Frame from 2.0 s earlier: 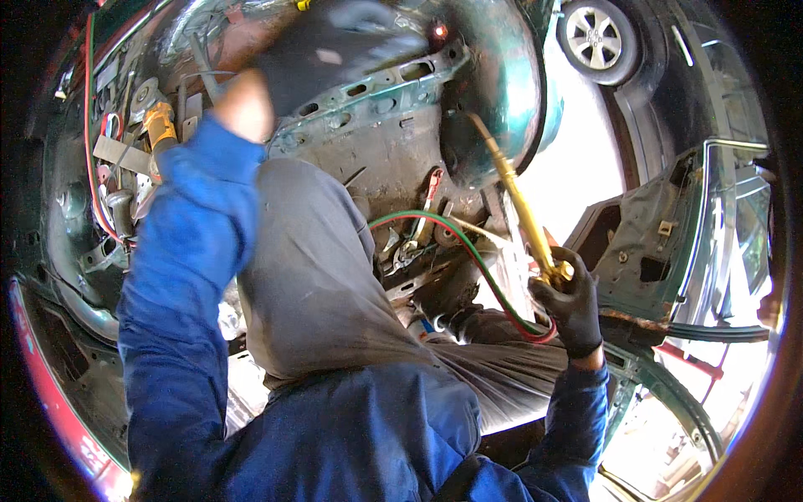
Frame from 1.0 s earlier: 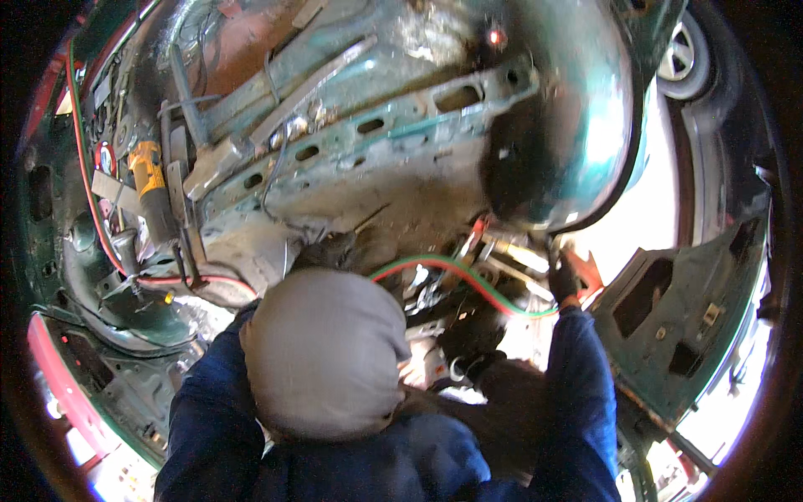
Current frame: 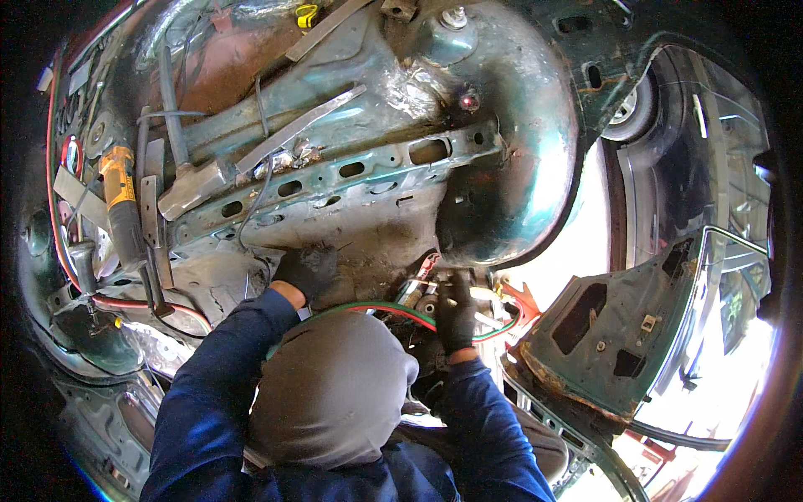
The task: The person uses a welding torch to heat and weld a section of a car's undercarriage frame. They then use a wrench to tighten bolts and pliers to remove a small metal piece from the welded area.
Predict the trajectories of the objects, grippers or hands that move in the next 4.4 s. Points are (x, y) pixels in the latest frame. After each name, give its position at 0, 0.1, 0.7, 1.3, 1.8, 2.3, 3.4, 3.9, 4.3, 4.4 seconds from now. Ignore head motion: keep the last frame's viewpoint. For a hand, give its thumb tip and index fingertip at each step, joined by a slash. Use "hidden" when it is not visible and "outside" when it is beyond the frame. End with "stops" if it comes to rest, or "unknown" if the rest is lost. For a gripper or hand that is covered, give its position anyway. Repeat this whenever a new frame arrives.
long steel combination wrench: (326, 253) (323, 253) (368, 208) (429, 155) (440, 145) (432, 131) (404, 88) (504, 77) (522, 94) (523, 91)
left hand: (329, 266)/(325, 260) (327, 260)/(322, 253) (334, 161)/(350, 176) (315, 176)/(317, 147) (308, 170)/(313, 147) (308, 175)/(310, 151) (302, 178)/(304, 154) (309, 176)/(312, 148) stops
right hand: (438, 288)/(446, 273) (393, 294)/(401, 272) (382, 255)/(400, 198) (402, 209)/(398, 189) (412, 203)/(408, 171) (412, 172)/(413, 133) (388, 102)/(379, 83) (521, 87)/(488, 60) (526, 98)/(518, 80) (524, 95)/(516, 79)

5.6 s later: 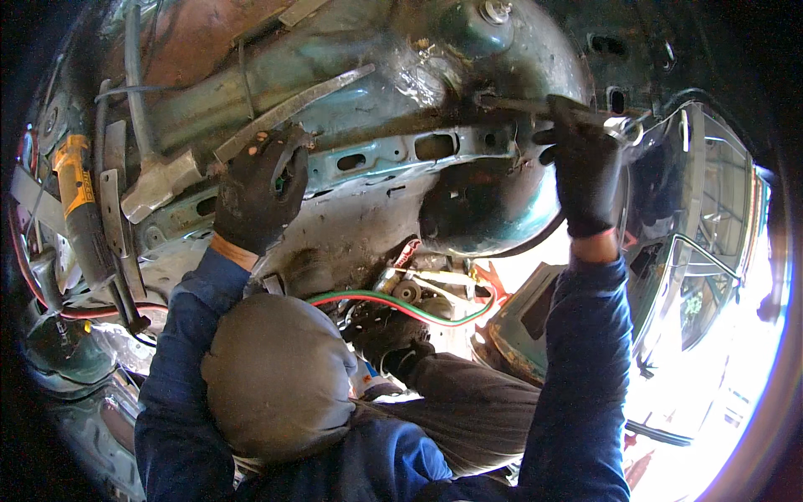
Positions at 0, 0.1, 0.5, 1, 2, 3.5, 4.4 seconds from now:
long steel combination wrench: (552, 110) (549, 110) (610, 105) (565, 81) (500, 58) (511, 37) (484, 50)
right hand: (549, 122)/(544, 101) (544, 119)/(540, 101) (620, 123)/(608, 102) (560, 118)/(532, 79) (518, 73)/(481, 43) (529, 21)/(523, 8) (499, 21)/(483, 2)

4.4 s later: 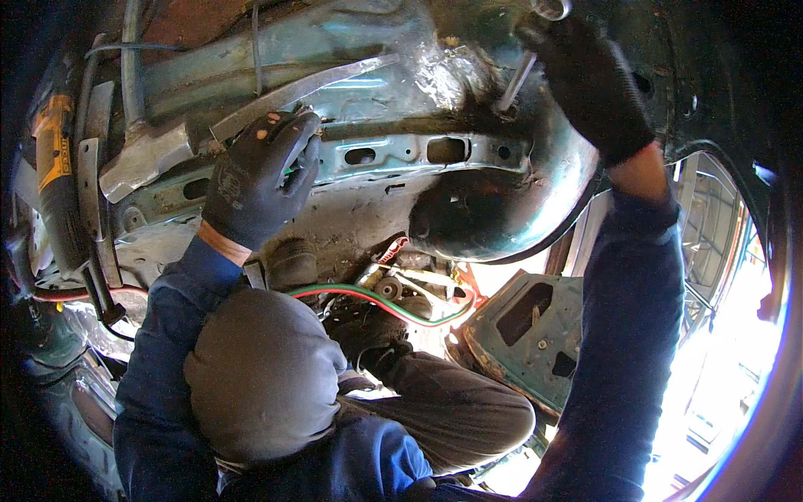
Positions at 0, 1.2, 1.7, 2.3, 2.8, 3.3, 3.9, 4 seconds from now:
long steel combination wrench: (527, 63) (565, 84) (566, 104) (522, 68) (449, 99) (443, 92) (514, 235) (492, 250)
green lighter: (291, 169) (292, 170) (290, 174) (293, 169) (286, 157) (278, 159) (289, 159) (288, 160)
left hand: (304, 149)/(318, 119) (305, 148)/(321, 116) (310, 150)/(321, 117) (303, 145)/(320, 111) (299, 144)/(307, 112) (296, 140)/(303, 112) (306, 141)/(307, 121) (304, 139)/(305, 120)
right hand: (548, 38)/(537, 15) (583, 87)/(562, 53) (578, 117)/(571, 86) (530, 63)/(497, 28) (380, 104)/(385, 95) (401, 84)/(403, 70) (510, 191)/(507, 182) (482, 215)/(481, 202)

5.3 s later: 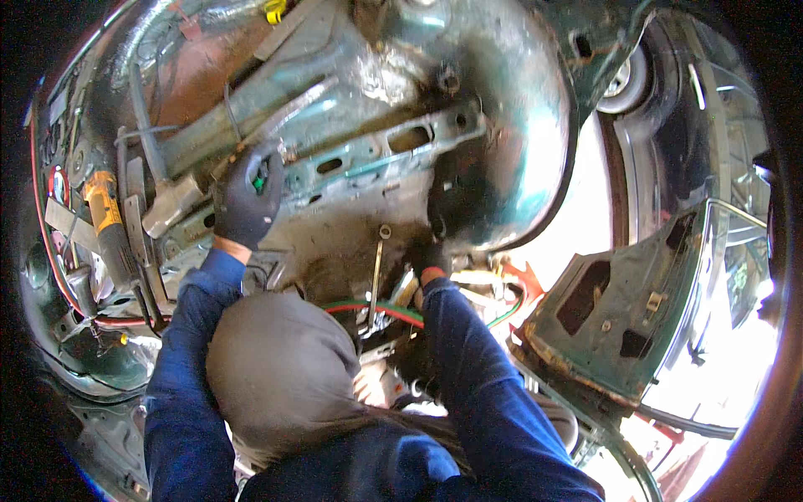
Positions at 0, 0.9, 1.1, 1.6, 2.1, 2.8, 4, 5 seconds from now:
wire brush with red handle: (408, 284) (414, 288) (426, 276) (525, 74) (472, 67) (446, 103) (409, 81) (413, 97)
green lighter: (260, 182) (279, 177) (281, 172) (290, 171) (291, 174) (292, 172) hidden hidden
left hand: (277, 161)/(277, 149) (284, 162)/(279, 148) (292, 157)/(288, 144) (293, 162)/(289, 144) (294, 164)/(289, 145) (302, 155)/(298, 143) (296, 164)/(292, 148) (297, 165)/(290, 143)
right hand: (412, 243)/(422, 229) (408, 293)/(410, 293) (418, 294)/(421, 290) (575, 111)/(556, 98) (502, 72)/(493, 67) (502, 100)/(496, 95) (447, 88)/(443, 80) (457, 144)/(448, 119)

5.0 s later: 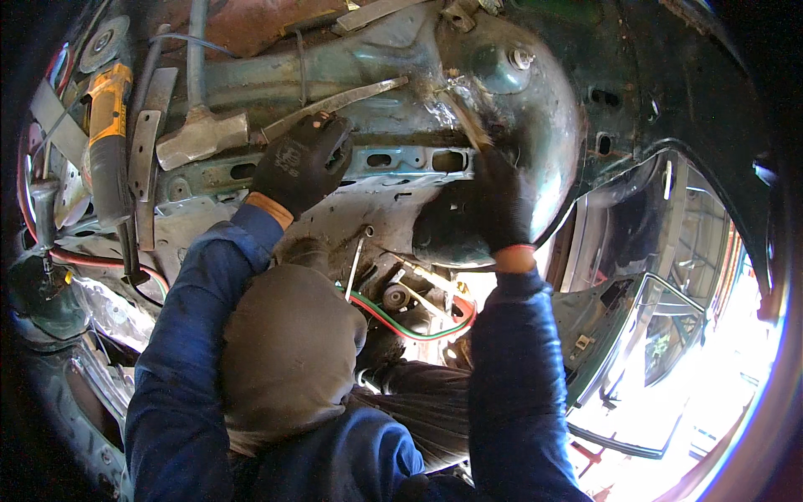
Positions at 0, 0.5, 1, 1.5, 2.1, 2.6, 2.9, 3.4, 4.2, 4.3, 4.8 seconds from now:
wire brush with red handle: (476, 136) (492, 141) (461, 222) hidden hidden hidden (351, 267) stops
green lighter: hidden hidden (321, 152) hidden hidden (274, 171) (290, 123) (294, 135) (291, 161) (285, 165) (297, 142)
left hand: (345, 148)/(346, 125) (349, 149)/(353, 129) (339, 143)/(338, 124) (341, 167)/(337, 157) (264, 285)/(257, 278) (285, 185)/(288, 151) (297, 135)/(307, 106) (299, 144)/(315, 107) (293, 176)/(317, 130) (291, 178)/(314, 131) (298, 183)/(322, 133)
right hand: (484, 181)/(483, 159) (527, 166)/(515, 152) (440, 254)/(450, 235) (378, 297)/(384, 277) (397, 319)/(402, 296) (494, 344)/(510, 321) (485, 334)/(494, 315) (400, 345)/(399, 339) (314, 305)/(317, 298) (314, 308)/(316, 305) (402, 338)/(397, 330)

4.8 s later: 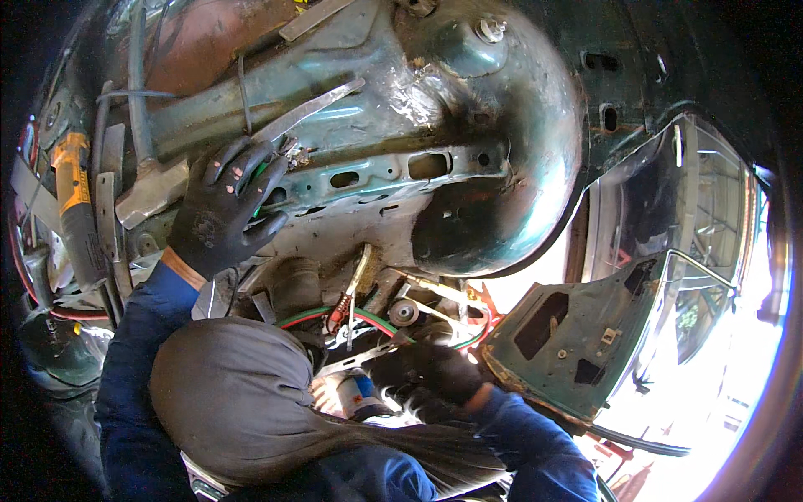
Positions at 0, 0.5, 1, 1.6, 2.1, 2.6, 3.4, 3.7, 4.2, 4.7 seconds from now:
green lighter: (257, 172) (264, 171) (263, 174) (256, 173) hidden hidden hidden hidden hidden (327, 356)
small triangular sheet metal piece: (401, 340) (496, 122) (486, 123) (514, 203) (539, 317) (526, 297) (504, 262) (516, 277) (517, 272) (565, 279)
metal snips: (383, 363) (383, 363) (383, 363) (383, 363) (383, 363) (383, 363) (357, 358) (353, 350) (386, 403) outside
left hand: (269, 215)/(279, 158) (273, 216)/(282, 151) (274, 215)/(281, 152) (268, 199)/(283, 151) (523, 332)/(507, 322) (557, 283)/(534, 272) (468, 264)/(494, 234) (542, 269)/(519, 242) (499, 284)/(511, 233) (551, 294)/(548, 283)
right hand: (413, 358)/(407, 350) (535, 147)/(514, 128) (530, 121)/(507, 108) (512, 307)/(504, 286) (562, 328)/(580, 301) (346, 351)/(348, 343) (345, 323)/(343, 310) (351, 320)/(354, 309) (362, 365)/(358, 348) (445, 439)/(436, 422)

